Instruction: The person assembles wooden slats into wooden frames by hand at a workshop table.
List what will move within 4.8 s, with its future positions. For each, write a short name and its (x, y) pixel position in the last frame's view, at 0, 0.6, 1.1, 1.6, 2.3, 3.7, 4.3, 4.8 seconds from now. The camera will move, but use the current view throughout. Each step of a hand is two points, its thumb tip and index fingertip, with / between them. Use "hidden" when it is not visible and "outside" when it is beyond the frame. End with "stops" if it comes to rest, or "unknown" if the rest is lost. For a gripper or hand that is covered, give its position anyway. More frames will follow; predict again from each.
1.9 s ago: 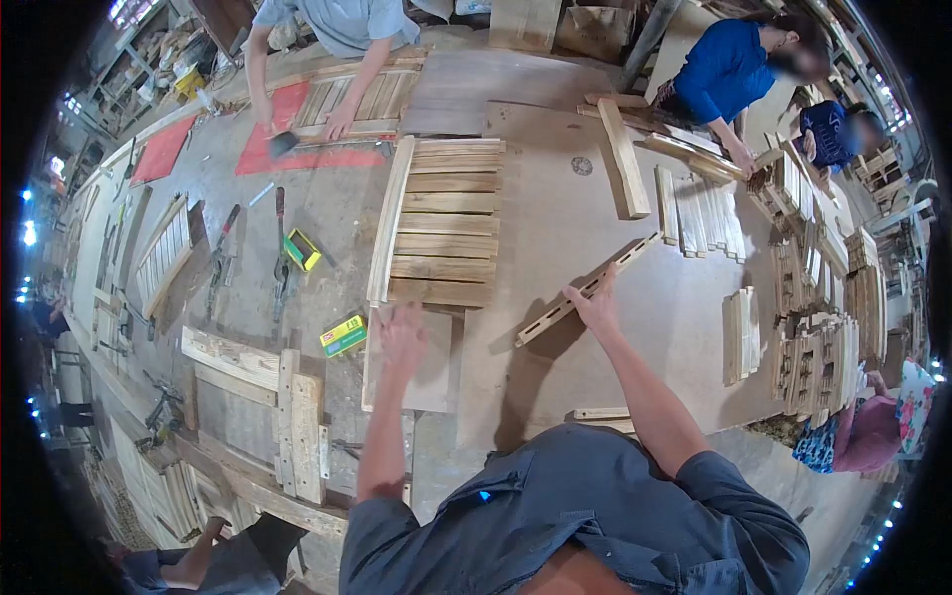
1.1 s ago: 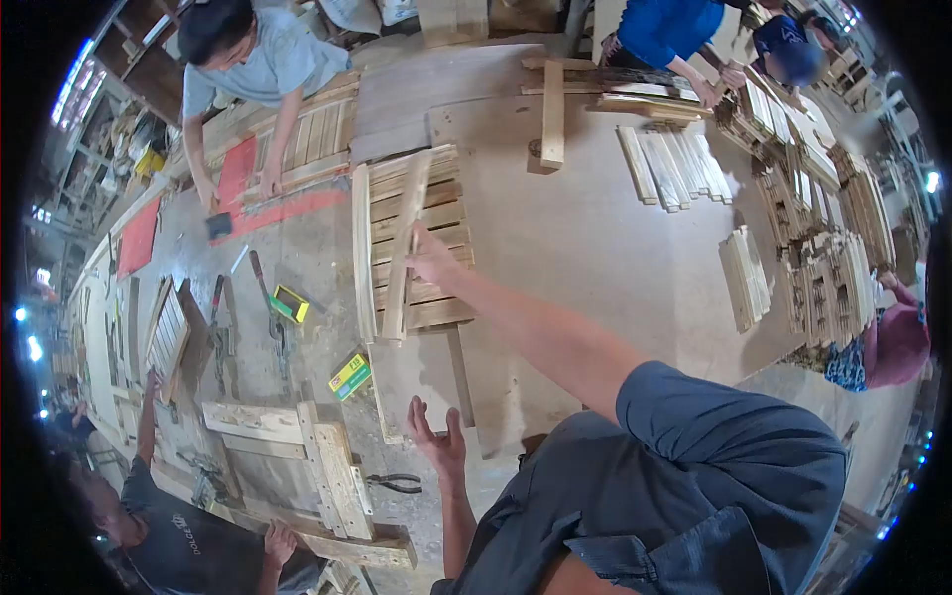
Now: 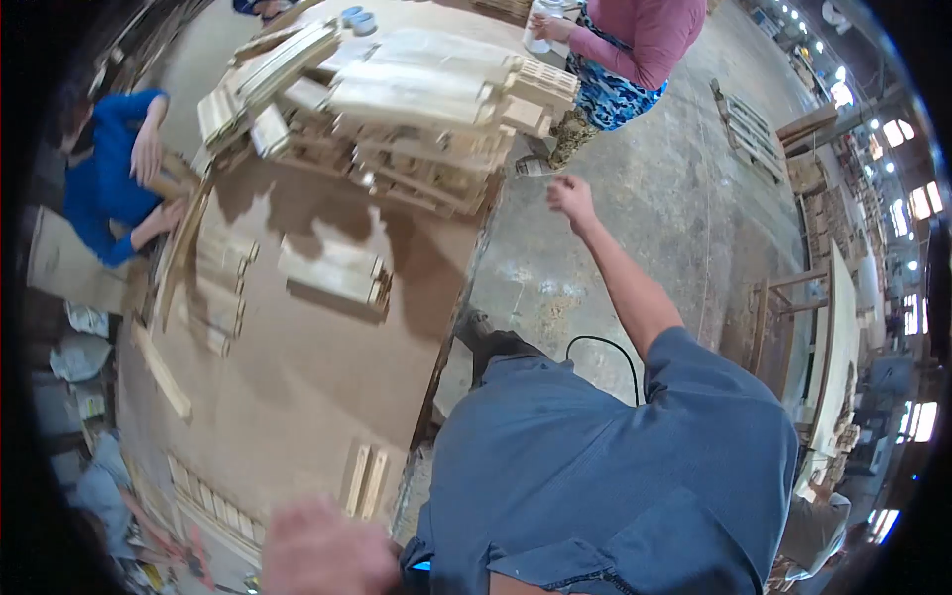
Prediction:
slotted wooden rail: hidden (502, 65) (474, 74) (543, 12) (276, 449) (272, 470) stops
slotted wooden rail: hidden (499, 73) (470, 82) (554, 12) (284, 456) (357, 503) stops
stack of wooden slats: (335, 272) (335, 272) (335, 272) (335, 272) (335, 272) (335, 272) (335, 272) (310, 303)
left hand: outside/(371, 560) (435, 344)/(427, 334) (453, 299)/(445, 290) (436, 368)/(427, 360) (355, 548)/(348, 540) (348, 510)/(335, 510) (330, 413)/(309, 409) (331, 329)/(330, 329)
right hand: (548, 185)/(550, 177) (552, 102)/(572, 87) (518, 116)/(526, 95) (599, 94)/(596, 78) (333, 431)/(320, 411) (382, 458)/(369, 451) (317, 269)/(319, 241) (328, 313)/(338, 297)

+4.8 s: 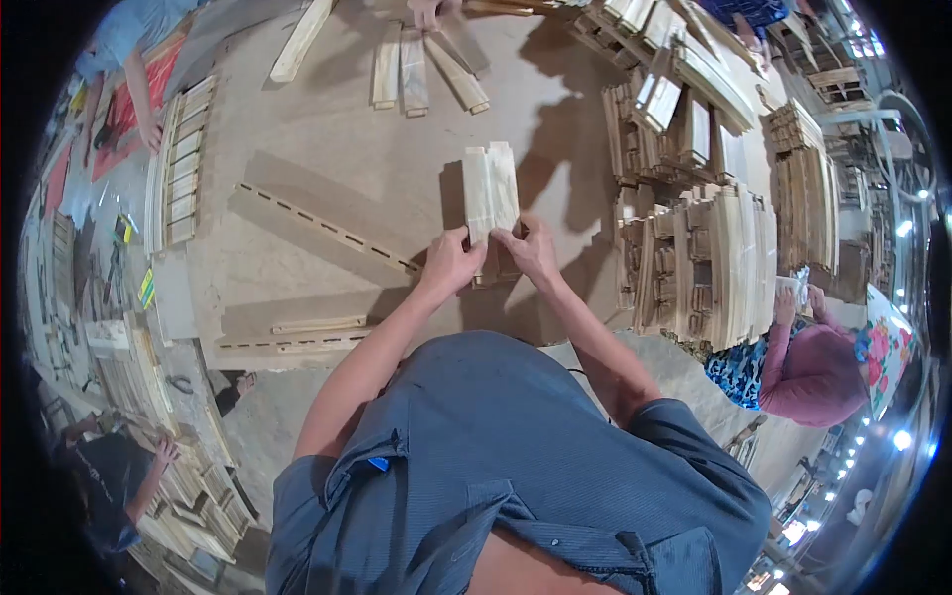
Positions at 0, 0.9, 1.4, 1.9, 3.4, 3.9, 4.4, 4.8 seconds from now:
stack of wooden slats: (491, 201) (376, 206) stops
flat wooden slat: hidden (383, 212) (366, 346) (341, 389) (354, 387) stops
flat wooden slat: hidden hidden hidden hidden (307, 375) (354, 355) (333, 380) (333, 380)
left hand: (484, 246)/(476, 238) (403, 284)/(406, 263) (387, 344)/(381, 336) (384, 357)/(377, 348) (358, 355)/(354, 340) (345, 353)/(355, 328) (330, 302)/(333, 285) (350, 301)/(353, 285)
right hand: (496, 233)/(512, 232) (406, 253)/(411, 251) (377, 340)/(370, 322) (364, 390)/(366, 378) (311, 375)/(310, 362) (281, 248)/(304, 218) (390, 171)/(416, 128) (406, 169)/(449, 136)

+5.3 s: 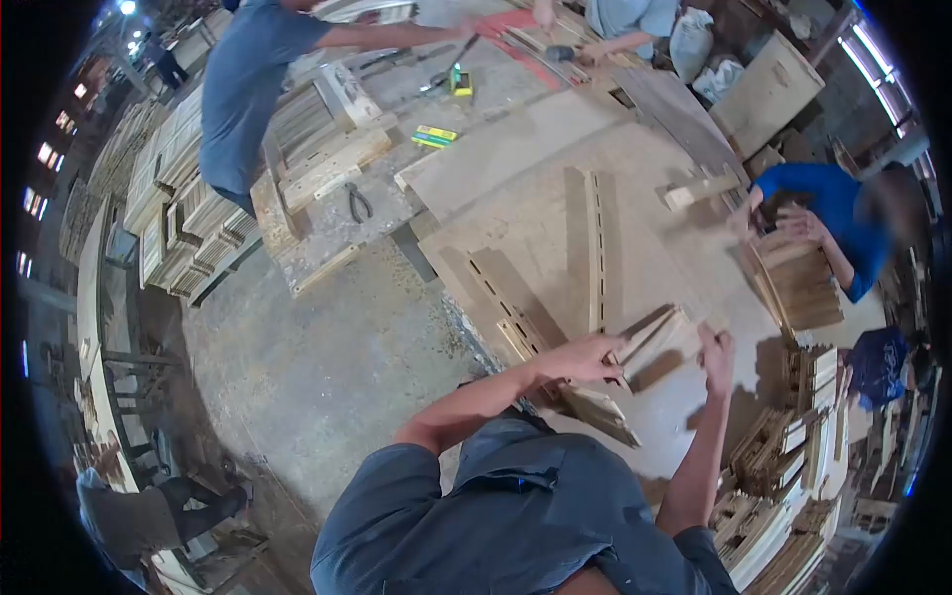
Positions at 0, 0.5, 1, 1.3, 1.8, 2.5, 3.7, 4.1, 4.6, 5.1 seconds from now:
flat wooden slat: (677, 364) (601, 364) (563, 371) (546, 372) (581, 392) stops
flat wooden slat: hidden hidden hidden hidden (648, 354) (577, 341) (560, 367) stops
flat wooden slat: hidden hidden hidden hidden hidden hidden (658, 360) (583, 301) (539, 313) (524, 332)
left hand: (620, 368)/(626, 359) (565, 371)/(580, 366) (547, 375)/(557, 369) (543, 367)/(568, 363) (530, 359)/(554, 337) (546, 349)/(546, 341) (540, 334)/(556, 320) (547, 316)/(562, 314) (506, 317)/(526, 308) (515, 324)/(515, 321)
right hand: (700, 327)/(700, 337) (611, 363)/(618, 351) (585, 369)/(577, 356) (564, 371)/(558, 353) (655, 336)/(675, 335) (583, 310)/(590, 309) (671, 333)/(693, 330) (585, 287)/(602, 260) (532, 288)/(543, 286) (529, 309)/(525, 303)

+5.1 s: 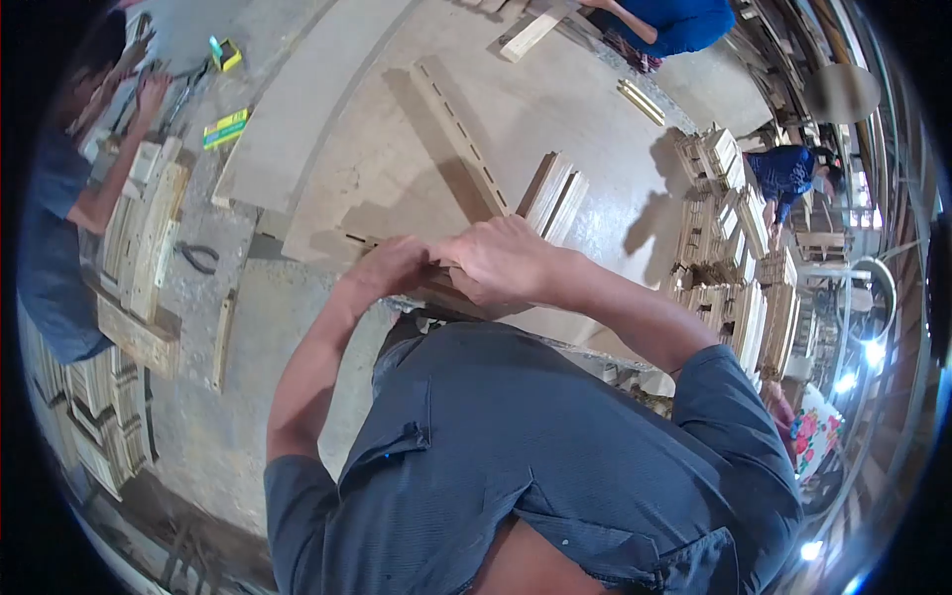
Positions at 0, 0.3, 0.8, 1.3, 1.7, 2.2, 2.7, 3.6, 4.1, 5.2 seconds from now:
flat wooden slat: (446, 271) (455, 267) (469, 265) stops
flat wooden slat: hidden hidden (555, 221) (548, 225) (581, 164) (427, 225) (398, 261) (436, 256) stops
flat wooden slat: hidden hidden hidden hidden hidden hidden hidden (527, 130) (391, 209) (407, 255)
left hand: (435, 270)/(430, 266) (419, 272)/(434, 259) (403, 279)/(414, 259) (411, 279)/(413, 260) (411, 237)/(409, 218) (414, 255)/(421, 242) (411, 264)/(419, 257) (442, 188)/(434, 164) (386, 247)/(393, 240) (376, 266)/(393, 239)
right hand: (460, 266)/(447, 259) (493, 196)/(494, 214) (566, 207)/(594, 184) (550, 213)/(557, 207) (584, 163)/(580, 160) (428, 202)/(430, 195) (406, 259)/(392, 251) (519, 97)/(546, 72) (395, 198)/(402, 182) (404, 154)/(429, 171)

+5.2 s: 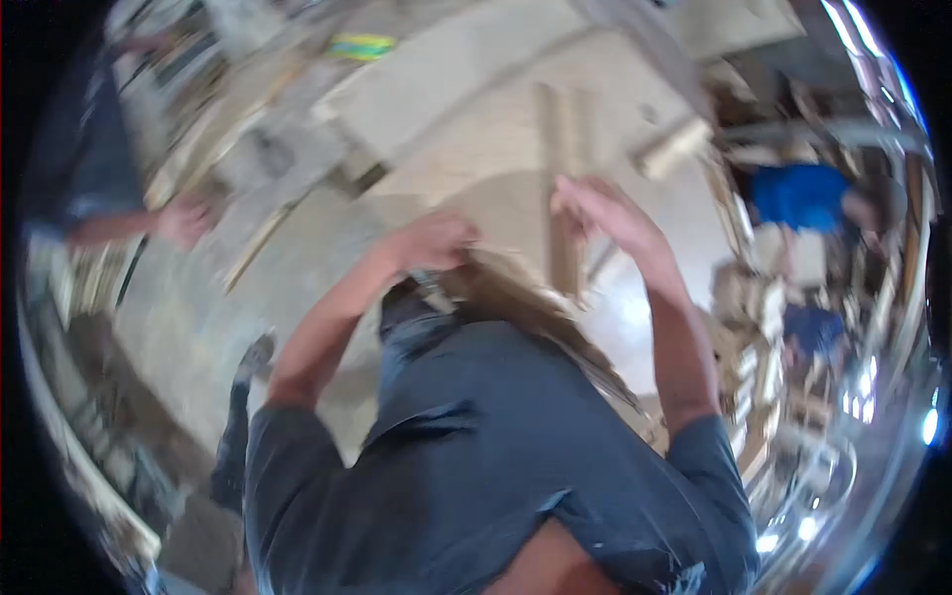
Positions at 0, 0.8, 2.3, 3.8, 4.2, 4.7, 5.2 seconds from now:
slotted wooden rail: (573, 178) (573, 178) (573, 178) (603, 154) (520, 30) (524, 22) (524, 22)
slotted wooden rail: (495, 289) (495, 289) (497, 276) (503, 8) (520, 14) (520, 14) hidden
flat wooden slat: (602, 265) (591, 177) (477, 212) (606, 5) hidden hidden hidden
left hand: (454, 261)/(481, 244) (503, 193)/(513, 146) (443, 229)/(468, 208) (430, 54)/(446, 20) (422, 57)/(431, 39) (519, 115)/(513, 77) (589, 387)/(604, 355)
right hand: (557, 190)/(560, 212) (626, 162)/(636, 157) (596, 357)/(606, 360) (617, 117)/(631, 117) (526, 61)/(542, 55) (584, 419)/(578, 416) (631, 493)/(627, 492)

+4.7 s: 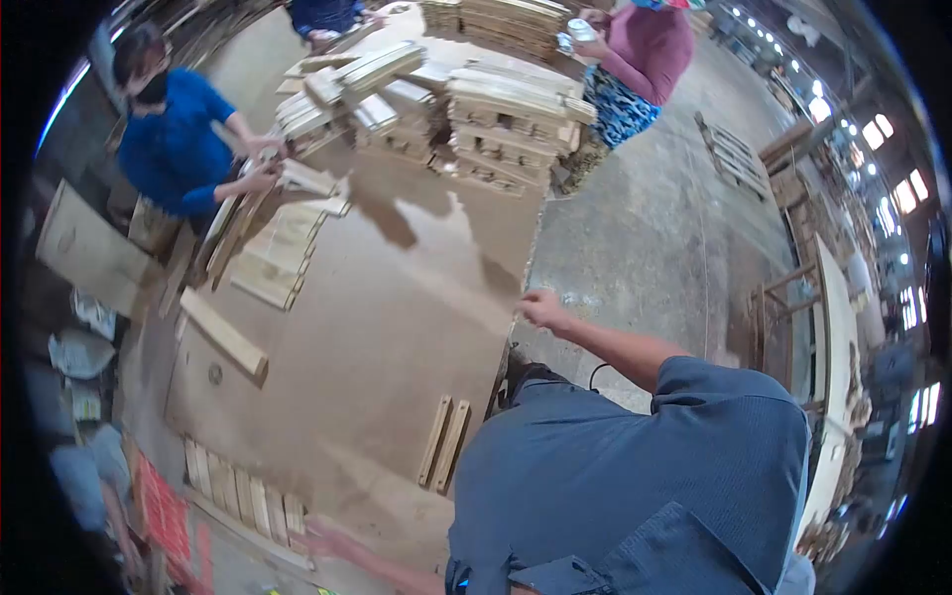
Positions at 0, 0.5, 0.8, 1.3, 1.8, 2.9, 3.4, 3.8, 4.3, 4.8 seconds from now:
pair of slotted wooden rails: hidden (539, 97) (539, 97) (539, 97) (539, 97) (539, 97) (539, 97) (539, 110) (537, 114) (521, 111)
pair of slotted wooden rails: hidden (542, 89) (542, 89) (542, 89) (542, 89) (542, 89) (542, 89) (535, 108) (526, 115) (526, 115)
left hand: (306, 519)/(286, 532) (482, 321)/(442, 324) (491, 292)/(454, 285) (497, 275)/(454, 281) (489, 292)/(453, 287) (481, 282)/(451, 286) (490, 238)/(471, 241) (497, 230)/(477, 225) (496, 233)/(484, 217) (490, 275)/(476, 262)
right hand: (517, 307)/(516, 307) (582, 159)/(582, 161) (581, 133)/(582, 133) (573, 272)/(576, 275) (553, 198)/(551, 207) (573, 161)/(567, 167) (585, 120)/(581, 102) (587, 129)/(582, 108) (588, 136)/(591, 126) (551, 123)/(545, 94)

